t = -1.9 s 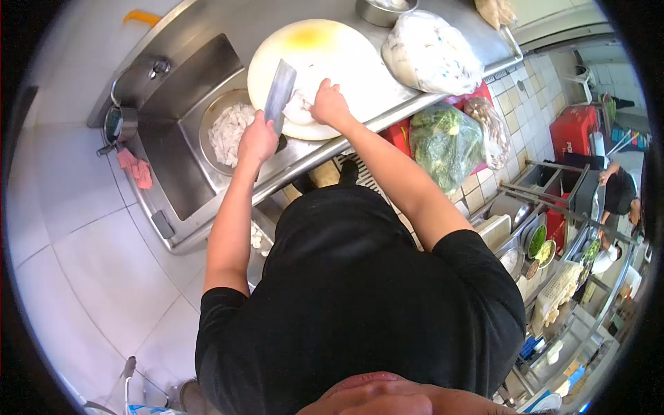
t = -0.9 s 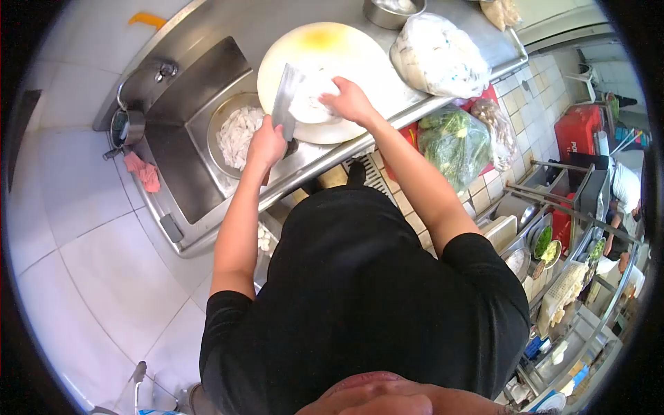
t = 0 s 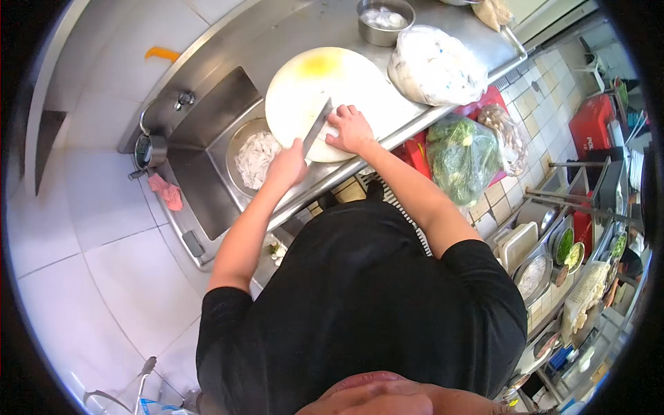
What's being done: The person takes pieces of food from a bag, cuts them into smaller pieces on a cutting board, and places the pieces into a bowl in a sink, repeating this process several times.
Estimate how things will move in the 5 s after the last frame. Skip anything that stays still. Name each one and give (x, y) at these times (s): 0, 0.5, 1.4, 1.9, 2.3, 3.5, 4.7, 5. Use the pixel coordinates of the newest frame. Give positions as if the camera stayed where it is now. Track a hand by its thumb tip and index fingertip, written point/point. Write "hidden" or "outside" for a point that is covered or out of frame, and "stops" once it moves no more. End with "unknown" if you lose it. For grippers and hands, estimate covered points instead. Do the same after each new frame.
steel cleaver: (315, 130) (328, 111) (307, 148) (335, 115) (316, 154) (321, 169) (341, 117) (332, 134)
white squid piece: (330, 131) (328, 136) (329, 140) (338, 141) (339, 142) (346, 143) hidden hidden
left hand: (299, 156)/(297, 146) (314, 139)/(311, 129) (289, 172)/(286, 161) (320, 144)/(315, 135) (301, 178)/(295, 173) (306, 191)/(301, 183) (330, 144)/(322, 141) (318, 154)/(310, 151)
right hand: (330, 134)/(332, 119) (332, 137)/(330, 124) (335, 135)/(335, 125) (338, 137)/(338, 125) (349, 140)/(349, 130) (356, 140)/(355, 132) (455, 65)/(456, 61) (447, 75)/(450, 69)

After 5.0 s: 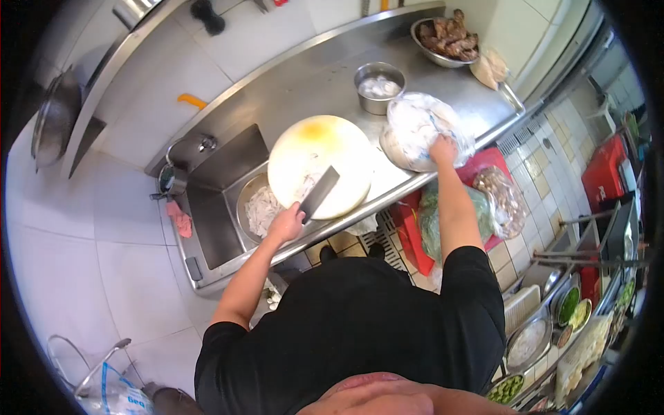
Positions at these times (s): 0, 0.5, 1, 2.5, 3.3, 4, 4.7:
steel cleaver: (317, 194) (307, 195) (305, 196) (300, 193) (324, 172) (327, 180) (321, 202)
white squid piece: hidden (442, 135) (392, 109) (319, 192) (327, 194) (333, 196) (336, 200)
left hand: (303, 210)/(297, 207) (297, 211)/(293, 207) (294, 211)/(293, 208) (287, 222)/(287, 211) (309, 202)/(310, 191) (318, 206)/(315, 197) (308, 226)/(305, 218)
right hand: (435, 140)/(440, 134) (445, 129)/(451, 127) (405, 88)/(397, 90) (323, 187)/(322, 176) (329, 191)/(330, 181) (335, 193)/(336, 183) (340, 192)/(342, 183)

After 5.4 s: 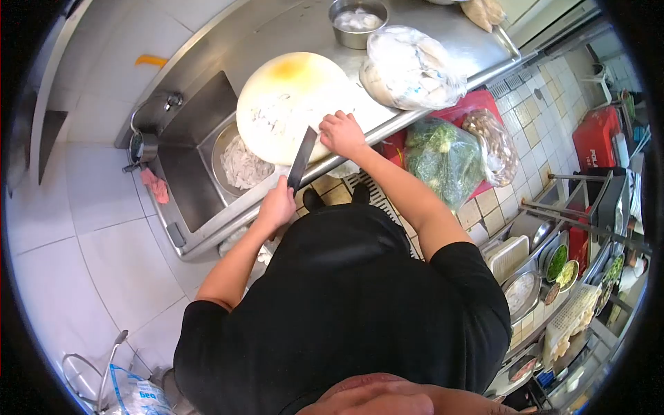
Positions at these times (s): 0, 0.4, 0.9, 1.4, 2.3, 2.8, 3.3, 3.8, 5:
steel cleaver: (301, 160) (296, 119) (292, 132) (264, 120) (267, 134) (266, 168) (282, 157) (292, 138) (290, 167)
white squid piece: hidden hidden hidden (407, 39) (289, 137) (290, 139) (297, 143) (303, 147) (311, 146)
left hand: (291, 187)/(285, 179) (292, 142)/(286, 136) (279, 151)/(274, 146) (259, 148)/(255, 138) (257, 166)/(258, 155) (254, 197)/(251, 185) (274, 192)/(270, 184) (278, 168)/(278, 159) (277, 193)/(272, 185)
right hand: (325, 132)/(325, 127) (363, 93)/(361, 88) (424, 83)/(429, 77) (409, 28)/(407, 28) (308, 144)/(306, 138) (297, 141)/(295, 132) (299, 140)/(297, 131) (306, 142)/(305, 132) (318, 142)/(319, 139)

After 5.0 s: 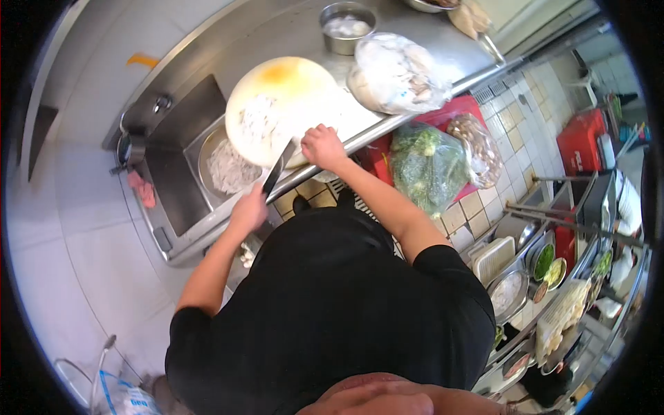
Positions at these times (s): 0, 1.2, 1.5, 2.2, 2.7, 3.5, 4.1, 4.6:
steel cleaver: (278, 169) (263, 143) (256, 147) (255, 149) (255, 150) (264, 137) (274, 139) (262, 168)
white squid piece: hidden hidden (390, 61) (293, 125) (259, 115) (289, 143) stops
left hand: (265, 195)/(261, 187) (254, 162)/(253, 158) (251, 163)/(249, 160) (249, 166)/(248, 161) (247, 168)/(248, 162) (252, 167)/(251, 160) (261, 169)/(259, 157) (250, 194)/(245, 189)
right hand: (306, 145)/(307, 142) (415, 72)/(418, 72) (390, 36)/(398, 37) (297, 116)/(315, 99) (254, 105)/(270, 105) (300, 132)/(302, 127) (289, 138)/(289, 129) (292, 137)/(292, 128)

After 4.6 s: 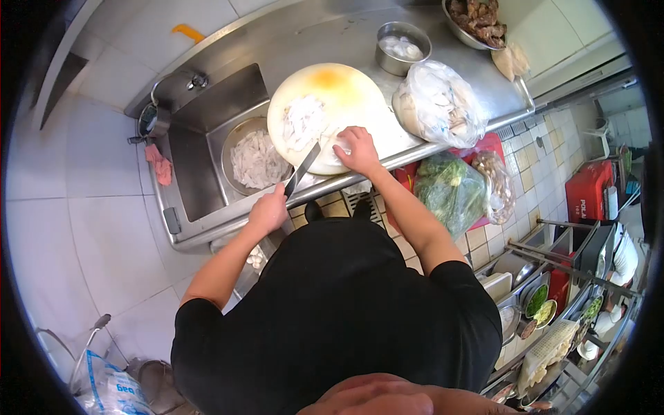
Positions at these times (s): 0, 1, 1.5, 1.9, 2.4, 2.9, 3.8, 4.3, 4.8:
steel cleaver: (302, 170) (319, 160) (341, 131) (315, 170) (329, 164) (356, 131) (343, 156) (333, 160) (361, 139)
white squid piece: (333, 149) (342, 153) (341, 153) (343, 153) (345, 154) (348, 156) (355, 154) (358, 157) (359, 158)
left hand: (286, 195)/(280, 188) (308, 185)/(300, 181) (324, 152)/(320, 146) (298, 194)/(292, 188) (317, 189)/(311, 184) (338, 154)/(333, 148) (331, 183)/(324, 176) (317, 181)/(311, 175) (344, 162)/(338, 158)
right hand: (338, 146)/(339, 137) (345, 153)/(344, 143) (342, 151)/(344, 139) (346, 150)/(347, 140) (346, 152)/(348, 143) (351, 154)/(352, 144) (356, 154)/(356, 146) stops

